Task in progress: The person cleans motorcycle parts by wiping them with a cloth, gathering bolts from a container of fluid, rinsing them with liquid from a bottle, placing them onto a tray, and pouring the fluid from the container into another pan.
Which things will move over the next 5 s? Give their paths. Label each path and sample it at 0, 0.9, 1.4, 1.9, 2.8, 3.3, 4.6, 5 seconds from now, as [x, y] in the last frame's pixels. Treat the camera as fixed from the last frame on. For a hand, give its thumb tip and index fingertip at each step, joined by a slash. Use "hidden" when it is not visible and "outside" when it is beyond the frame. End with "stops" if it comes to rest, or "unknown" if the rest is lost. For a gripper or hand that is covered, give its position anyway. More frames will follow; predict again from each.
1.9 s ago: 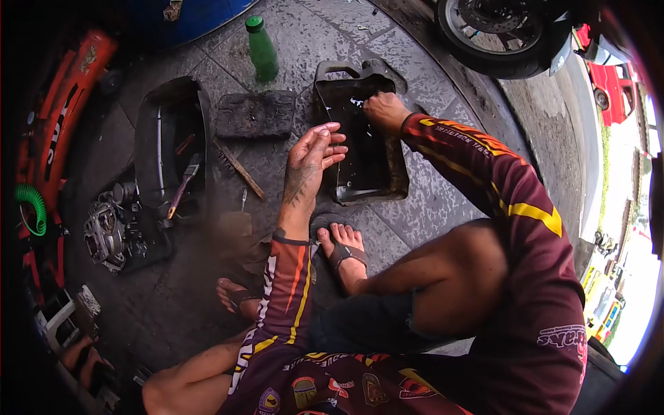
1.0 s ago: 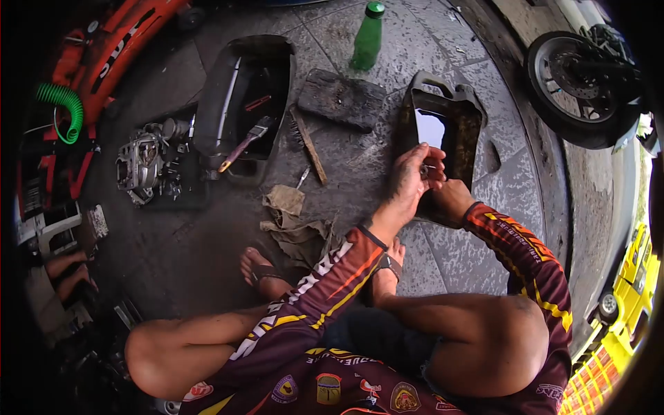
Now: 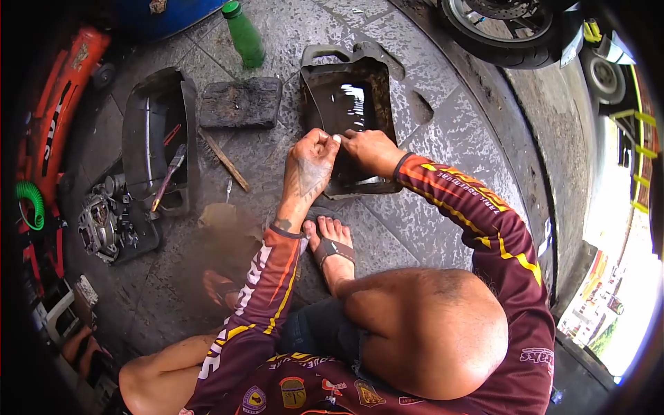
handful of small metal nuts and washers: [334, 148] [291, 147] [299, 155] [286, 154] [285, 145] [292, 147] [288, 148] [285, 149]
left hand: [338, 134]/[331, 150] [268, 126]/[296, 121] [279, 127]/[302, 126] [264, 131]/[286, 128] [259, 126]/[291, 112] [266, 128]/[296, 112] [258, 126]/[293, 111] [255, 128]/[289, 112]
right hand: [358, 154]/[343, 139] [344, 136]/[351, 125] [351, 144]/[353, 137] [346, 169]/[347, 168] [331, 161]/[339, 148] [364, 144]/[367, 140] [374, 166]/[377, 166] [374, 164]/[377, 166]

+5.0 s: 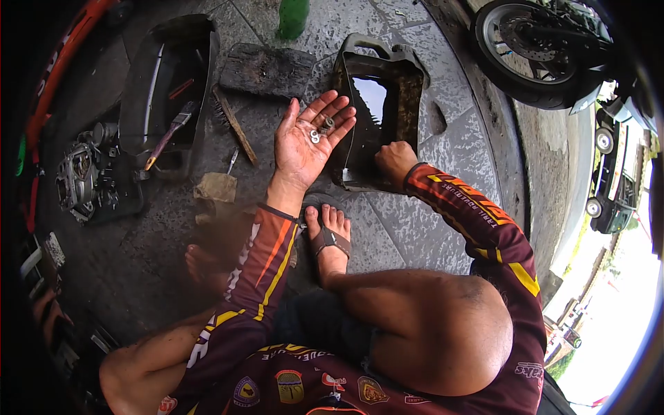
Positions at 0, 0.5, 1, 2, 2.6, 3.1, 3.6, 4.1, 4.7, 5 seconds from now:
dark cut-open jerrycan with grimy brown interior: [379, 114] [379, 114] [376, 119] [381, 124] stops
handful of small metal nuts and washers: [321, 130] [340, 141] [324, 134] [339, 147] [298, 165] [315, 166] [312, 165] stops
left hand: [294, 99]/[334, 93] [323, 109]/[356, 107] [307, 105]/[335, 104] [335, 113]/[356, 118] [311, 138]/[324, 136] [329, 142]/[332, 148] [325, 141]/[332, 146] [324, 141]/[321, 151] [322, 141]/[328, 145] unknown
right hand: [387, 163]/[390, 165] [364, 145]/[365, 134] [413, 138]/[423, 127] [422, 149]/[434, 134] [404, 161]/[396, 146] [382, 166]/[381, 159] [377, 164]/[378, 158] [372, 161]/[375, 157] stops

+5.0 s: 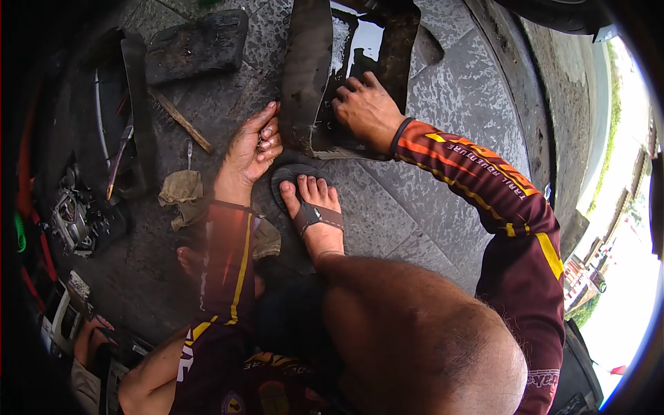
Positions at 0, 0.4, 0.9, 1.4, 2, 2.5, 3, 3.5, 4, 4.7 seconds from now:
dark cut-open jerrycan with grimy brown interior: [349, 69] [349, 69] [349, 70] [349, 70] [349, 71] [349, 75] [349, 71] [350, 71] [351, 70] [326, 68]
handful of small metal nuts and washers: [260, 140] [259, 139] [259, 139] [259, 137] [255, 137] [256, 137] [256, 136] [254, 136] [255, 136] [230, 130]
right hand: [344, 112]/[347, 107] [345, 87]/[345, 81] [335, 98]/[343, 89] [340, 103]/[342, 99] [337, 105]/[341, 103] [375, 89]/[362, 90] [342, 126]/[351, 122] [345, 120]/[348, 117] [343, 117]/[345, 114] [395, 80]/[388, 94]

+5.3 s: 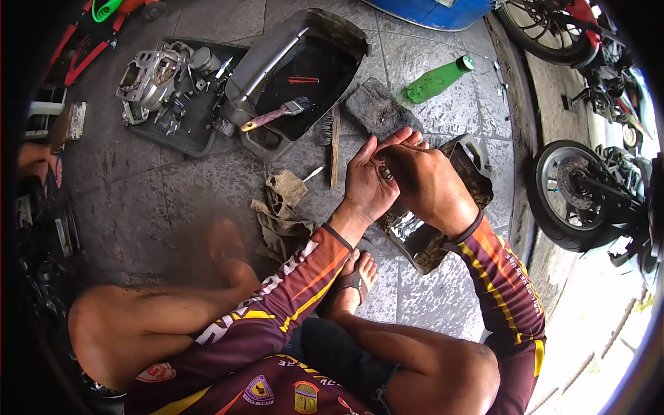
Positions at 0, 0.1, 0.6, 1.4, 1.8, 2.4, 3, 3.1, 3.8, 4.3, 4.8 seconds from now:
green plastic bottle: [437, 81] [437, 81] [437, 81] [393, 37] [384, 103] [375, 92] [356, 95] [355, 93] [351, 89] [360, 91] [364, 102]
handful of small metal nuts and washers: [385, 172] [381, 168] [321, 117] [291, 91] [309, 76] [309, 86] [297, 86] [295, 86] [297, 92] [291, 88] [306, 95]
left hand: [374, 135]/[410, 130] [374, 132]/[408, 127] [306, 96]/[325, 88] [269, 76]/[292, 63] [288, 60]/[317, 46] [288, 68]/[317, 55] [277, 67]/[308, 54] [276, 66]/[307, 54] [283, 72]/[300, 63] [277, 65]/[298, 47] [293, 80]/[298, 79]
right hand: [401, 176]/[393, 162] [401, 174]/[390, 158] [463, 117]/[471, 101] [414, 67]/[424, 36] [421, 130]/[429, 95] [414, 120]/[423, 91] [398, 116]/[398, 83] [398, 116]/[399, 82] [397, 116]/[405, 83] [405, 120]/[413, 85] [408, 129]/[414, 96]

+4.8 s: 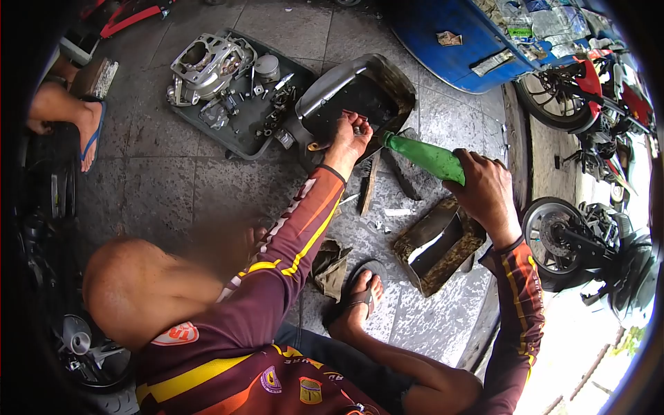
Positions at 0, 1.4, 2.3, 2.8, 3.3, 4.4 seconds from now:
green plastic bottle: [430, 158] [483, 126] [477, 113] [472, 113] [469, 111] [502, 140]
handful of small metal nuts and washers: [357, 130] hidden [281, 83] hidden hidden hidden
left hand: [348, 114]/[354, 115] [394, 45]/[400, 77] [285, 63]/[295, 71] [262, 89]/[265, 95] [255, 92]/[260, 98] [263, 79]/[256, 84]
right hand: [452, 181]/[461, 160] [478, 159]/[497, 144] [471, 148]/[494, 131] [468, 149]/[486, 130] [465, 149]/[485, 128] [488, 140]/[511, 134]

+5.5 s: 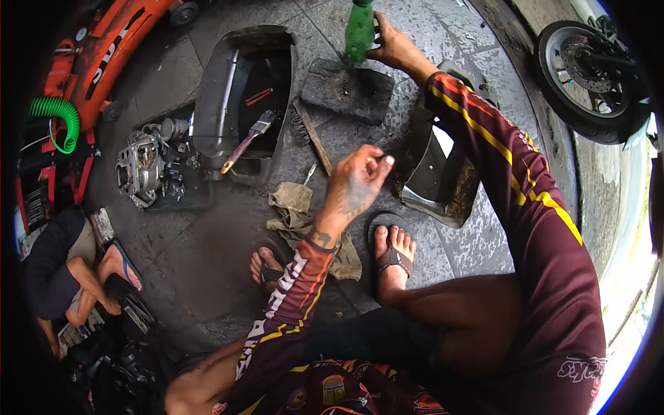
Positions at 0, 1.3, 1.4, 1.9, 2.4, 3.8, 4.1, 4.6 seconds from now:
dark cut-open jerrycan with grimy brown interior: [441, 161] [459, 145] [459, 145] [466, 146] [465, 142] [457, 158] [452, 156] [463, 150]
left hand: [391, 161]/[378, 154] [422, 183]/[410, 181] [423, 184]/[411, 182] [433, 186]/[418, 177] [433, 186]/[419, 176] [415, 165]/[407, 160] [414, 157]/[409, 148] [414, 159]/[407, 134]
right hand: [364, 50]/[372, 13] [487, 191]/[502, 171] [488, 191]/[503, 172] [473, 208]/[466, 184] [464, 205]/[459, 180] [483, 190]/[491, 180] [474, 190]/[480, 180] [482, 193]/[489, 181]

